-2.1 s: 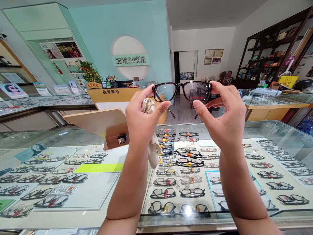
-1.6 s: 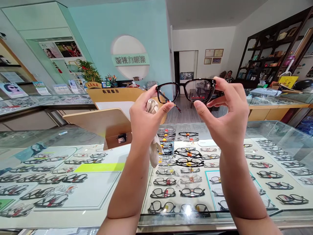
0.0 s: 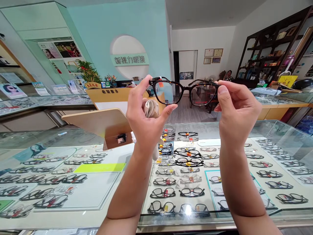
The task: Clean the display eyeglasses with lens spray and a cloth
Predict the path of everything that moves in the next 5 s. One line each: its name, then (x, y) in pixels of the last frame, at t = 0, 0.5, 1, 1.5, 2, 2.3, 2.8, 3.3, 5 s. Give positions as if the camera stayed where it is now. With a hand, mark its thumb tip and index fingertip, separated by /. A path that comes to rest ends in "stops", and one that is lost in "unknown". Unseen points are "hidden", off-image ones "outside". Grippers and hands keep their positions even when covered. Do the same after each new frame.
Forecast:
dark-framed eyeglasses: (185, 92) (184, 93) (186, 94) (186, 94) (181, 94) (182, 94) (188, 92) (183, 85) (188, 151)
beige cleaning cloth: (152, 112) (152, 113) (154, 114) (156, 125) (160, 135) (161, 136) (165, 142) (166, 143) hidden
left hand: (178, 105)/(150, 77) (180, 106)/(151, 77) (181, 108)/(152, 77) (178, 109)/(150, 77) (176, 104)/(149, 87) (178, 104)/(150, 90) (165, 90)/(168, 94) (169, 91)/(183, 102) unknown
right hand: (224, 88)/(218, 84) (222, 88)/(217, 86) (221, 86)/(219, 87) (222, 88)/(213, 86) (213, 88)/(211, 94) (214, 87)/(212, 93) (216, 92)/(209, 94) (185, 108)/(180, 103) (186, 144)/(187, 140)

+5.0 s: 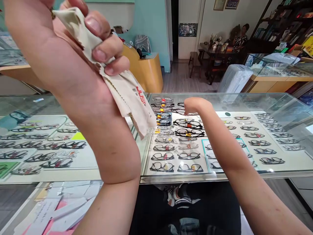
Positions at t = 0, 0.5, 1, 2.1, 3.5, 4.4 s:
clear-framed eyeglasses: hidden hidden hidden hidden (191, 60) (184, 73)
beige cleaning cloth: hidden hidden (122, 84) (127, 90) (162, 103) (144, 59)
right hand: (186, 116)/(187, 111) (187, 119)/(186, 114) (192, 107)/(191, 104) (186, 109)/(189, 105) (191, 64)/(195, 68) (185, 74)/(189, 86)

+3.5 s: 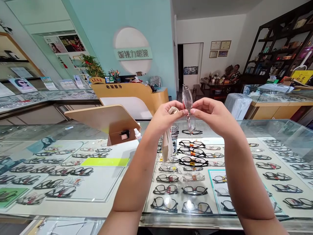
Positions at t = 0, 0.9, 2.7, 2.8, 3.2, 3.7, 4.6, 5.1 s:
clear-framed eyeglasses: (188, 108) (185, 115) (193, 105) (194, 102) (195, 102) (203, 102) (204, 140) (197, 144)
beige cleaning cloth: (168, 136) (158, 105) (156, 163) (155, 160) (155, 158) (152, 159) (173, 169) (171, 167)
small white spray bottle: (138, 135) (138, 135) (143, 135) (136, 132) (136, 137) (135, 129) (179, 152) (177, 155)
left hand: (192, 112)/(185, 111) (166, 98)/(169, 99) (153, 126)/(149, 122) (146, 127)/(138, 123) (145, 129)/(144, 132) (144, 126)/(144, 129) (172, 135)/(179, 150) (174, 138)/(180, 153)
right hand: (189, 111)/(192, 111) (185, 117)/(188, 123) (194, 103)/(196, 107) (195, 103)/(198, 106) (196, 101)/(199, 105) (204, 101)/(210, 106) (204, 140)/(206, 144) (198, 148)/(200, 150)

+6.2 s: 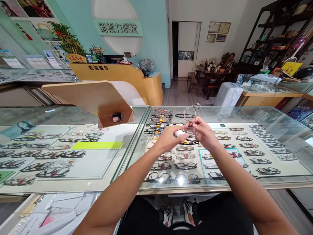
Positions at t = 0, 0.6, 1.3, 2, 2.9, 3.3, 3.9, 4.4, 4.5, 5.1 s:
clear-framed eyeglasses: (191, 120) (196, 119) (196, 120) (197, 119) (190, 122) (194, 119) (193, 121) (196, 120) (196, 119) (212, 57)
beige cleaning cloth: (154, 143) (148, 140) (147, 141) hidden (176, 139) (181, 141) (186, 134) (184, 143) (189, 136) (191, 93)
small white spray bottle: (180, 134) (137, 111) (133, 116) hidden (132, 119) stops
left hand: (189, 134)/(179, 138) (141, 115)/(138, 116) (139, 121)/(135, 120) unknown
right hand: (193, 123)/(194, 125) (198, 119)/(199, 121) (197, 120)/(198, 121) (198, 120)/(199, 122) (192, 125)/(193, 127) (193, 121)/(195, 124) (190, 123)/(193, 126) (193, 124)/(195, 125) (195, 122)/(196, 123) (210, 60)/(211, 69)

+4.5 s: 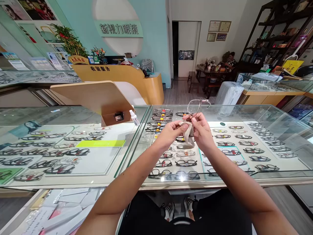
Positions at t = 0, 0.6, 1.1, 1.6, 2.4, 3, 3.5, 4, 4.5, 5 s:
clear-framed eyeglasses: (194, 116) (205, 57) (197, 64) (192, 66) (191, 67) (186, 71) (199, 69) (197, 68) (189, 70) (191, 69)
beige cleaning cloth: (187, 132) (187, 91) (187, 86) (186, 88) (181, 90) (179, 94) (189, 93) (185, 91) (179, 91) (179, 93)
left hand: (191, 125)/(188, 128) (196, 73)/(195, 88) (195, 86)/(191, 81) (199, 85)/(193, 81) (186, 72)/(185, 80) (194, 78)/(189, 81) (199, 80)/(197, 79) (195, 83)/(192, 77) (190, 76)/(186, 78) (182, 69)/(184, 80)
right hand: (192, 118)/(194, 120) (202, 60)/(204, 68) (198, 64)/(197, 73) (196, 64)/(192, 77) (191, 68)/(190, 77) (189, 70)/(187, 79) (201, 68)/(197, 77) (198, 66)/(197, 76) (190, 69)/(190, 81) (189, 68)/(189, 77)

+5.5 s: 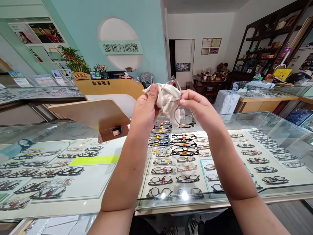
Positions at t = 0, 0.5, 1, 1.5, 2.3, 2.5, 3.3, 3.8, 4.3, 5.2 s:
clear-framed eyeglasses: (180, 102) (172, 107) (175, 107) (172, 110) (175, 109) (175, 109) (181, 109) (172, 109) (182, 93) (176, 88)
beige cleaning cloth: (167, 100) (164, 95) (166, 96) (164, 97) (168, 97) (167, 98) (171, 99) (165, 97) (160, 99) (149, 104)
left hand: (161, 80)/(163, 93) (164, 83)/(162, 94) (179, 99)/(170, 95) (169, 86)/(167, 99) (174, 92)/(171, 100) (164, 85)/(165, 100) (169, 91)/(172, 96) (162, 80)/(166, 94) unknown
right hand: (180, 101)/(185, 104) (169, 104)/(169, 113) (172, 103)/(173, 112) (169, 108)/(167, 115) (172, 103)/(172, 113) (170, 105)/(170, 114) (177, 101)/(177, 113) (168, 105)/(167, 115) (185, 90)/(183, 101) (192, 92)/(196, 80)

